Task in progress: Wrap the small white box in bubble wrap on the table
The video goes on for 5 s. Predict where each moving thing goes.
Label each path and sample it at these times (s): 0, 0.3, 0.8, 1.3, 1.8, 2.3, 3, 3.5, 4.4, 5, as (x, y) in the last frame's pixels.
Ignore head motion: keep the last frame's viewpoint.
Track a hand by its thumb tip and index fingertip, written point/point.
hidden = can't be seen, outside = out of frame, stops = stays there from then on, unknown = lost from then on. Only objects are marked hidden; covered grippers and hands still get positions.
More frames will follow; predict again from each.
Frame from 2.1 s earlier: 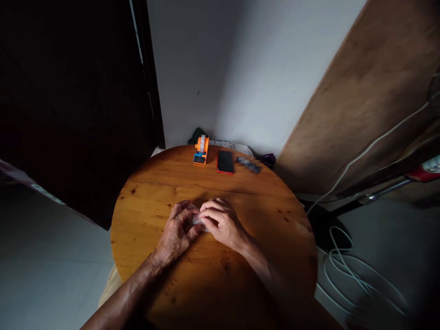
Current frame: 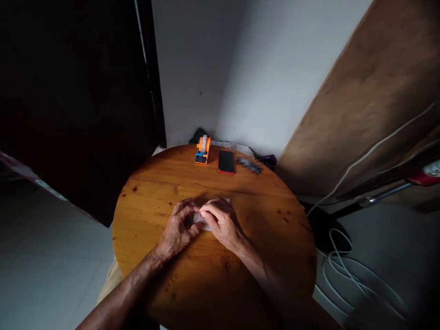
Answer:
bubble wrap sheet: (199, 220) (202, 218) (199, 217) (200, 219) (207, 220) (207, 220) (207, 226) (205, 229) (209, 215) (208, 209)
small white box with red logo: hidden hidden hidden hidden hidden hidden (202, 240) (202, 240) (203, 230) (205, 225)
left hand: (201, 223)/(202, 211) (203, 223)/(202, 212) (200, 222)/(201, 207) (202, 222)/(193, 199) (209, 233)/(197, 197) (210, 232)/(196, 197) (202, 216)/(202, 208) (211, 206)/(210, 199) (195, 201)/(189, 200) (183, 200)/(183, 193)
right hand: (205, 209)/(201, 216) (211, 209)/(208, 211) (206, 211)/(202, 215) (208, 208)/(205, 212) (224, 190)/(218, 192) (212, 201)/(211, 197) (216, 203)/(219, 210) (208, 211)/(211, 207) (223, 191)/(225, 198) (230, 191)/(230, 191)

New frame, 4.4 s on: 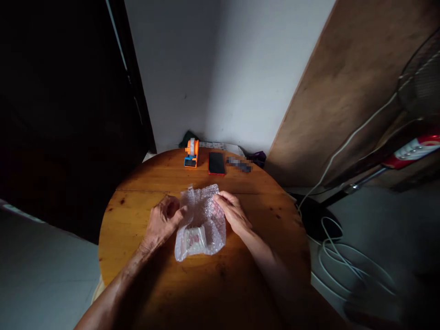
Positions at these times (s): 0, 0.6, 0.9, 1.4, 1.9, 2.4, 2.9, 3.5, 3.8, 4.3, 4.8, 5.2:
bubble wrap sheet: (200, 221) (199, 215) (198, 212) (199, 214) (200, 221) (200, 230) (200, 232) (200, 232) (200, 232) (200, 232) (196, 233) (197, 233)
small white box with red logo: (195, 237) (197, 231) (198, 226) (197, 226) (198, 228) (198, 228) (198, 228) (217, 209) (259, 200) stops
left hand: (184, 208)/(179, 208) (173, 208)/(172, 201) (171, 205)/(169, 194) (179, 216)/(184, 206) (185, 258)/(196, 250) (203, 258)/(197, 209) (202, 254)/(192, 204) (203, 255)/(191, 206) (203, 254)/(194, 210) (205, 254)/(195, 212) (196, 228)/(192, 206) (195, 228)/(186, 201)
right hand: (212, 195)/(215, 202) (220, 193)/(220, 194) (223, 194)/(222, 190) (222, 196)/(221, 191) (221, 197)/(219, 192) (222, 197)/(219, 190) (224, 196)/(223, 186) (218, 218)/(213, 207) (259, 206)/(264, 191) (206, 219)/(200, 206) (202, 211)/(200, 199) (206, 206)/(206, 195)

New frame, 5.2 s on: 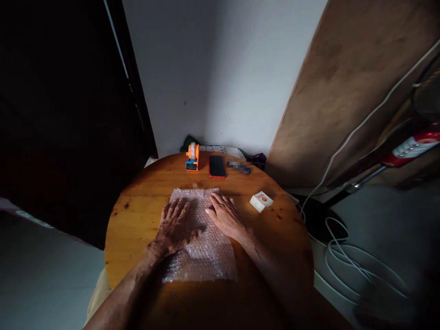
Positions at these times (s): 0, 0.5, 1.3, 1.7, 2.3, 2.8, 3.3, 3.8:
bubble wrap sheet: (199, 235) (199, 233) (199, 231) (199, 231) (199, 231) (199, 231) (195, 223) (182, 222)
left hand: (197, 230)/(188, 203) (188, 218)/(182, 203) (188, 216)/(184, 202) (188, 216)/(181, 200) (186, 215)/(180, 201) (199, 238)/(198, 217) (197, 236)/(196, 212) (191, 234)/(197, 214)
right hand: (208, 208)/(208, 197) (209, 207)/(208, 197) (210, 206)/(209, 197) (211, 205)/(211, 195) (212, 205)/(211, 195) (212, 206)/(209, 199) (220, 198)/(218, 191) (227, 192)/(223, 188)

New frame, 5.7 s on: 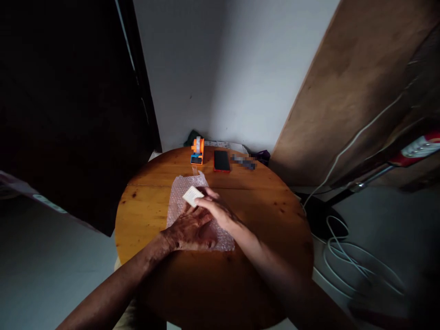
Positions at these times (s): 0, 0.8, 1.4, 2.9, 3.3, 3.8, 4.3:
bubble wrap sheet: hidden (198, 212) (198, 212) (198, 198) (198, 201) stops
small white box with red logo: (193, 196) (195, 210) stops
right hand: (196, 202)/(192, 194) (202, 217)/(194, 205) (203, 217)/(193, 202) (203, 205)/(207, 206) stops

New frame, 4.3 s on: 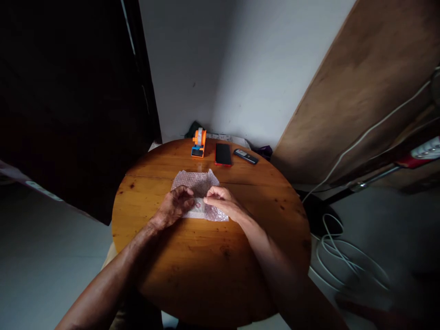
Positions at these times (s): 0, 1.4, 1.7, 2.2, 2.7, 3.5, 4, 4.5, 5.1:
bubble wrap sheet: (197, 195) (199, 195) (199, 195) (199, 195) (199, 195) (200, 190) (197, 193) (197, 193) (206, 189)
left hand: (200, 203)/(192, 196) (198, 201)/(195, 193) (198, 201)/(195, 193) (198, 202)/(196, 193) (198, 201)/(196, 194) (199, 200)/(196, 193) (180, 198)/(177, 194) (175, 204)/(172, 204) (193, 203)/(192, 203)
right hand: (204, 200)/(208, 200) (206, 197)/(211, 199) (207, 198)/(211, 199) (208, 198)/(211, 200) (209, 195)/(204, 194) (196, 211)/(195, 211) (195, 212)/(191, 210) (193, 213)/(189, 210) (193, 212)/(190, 201)

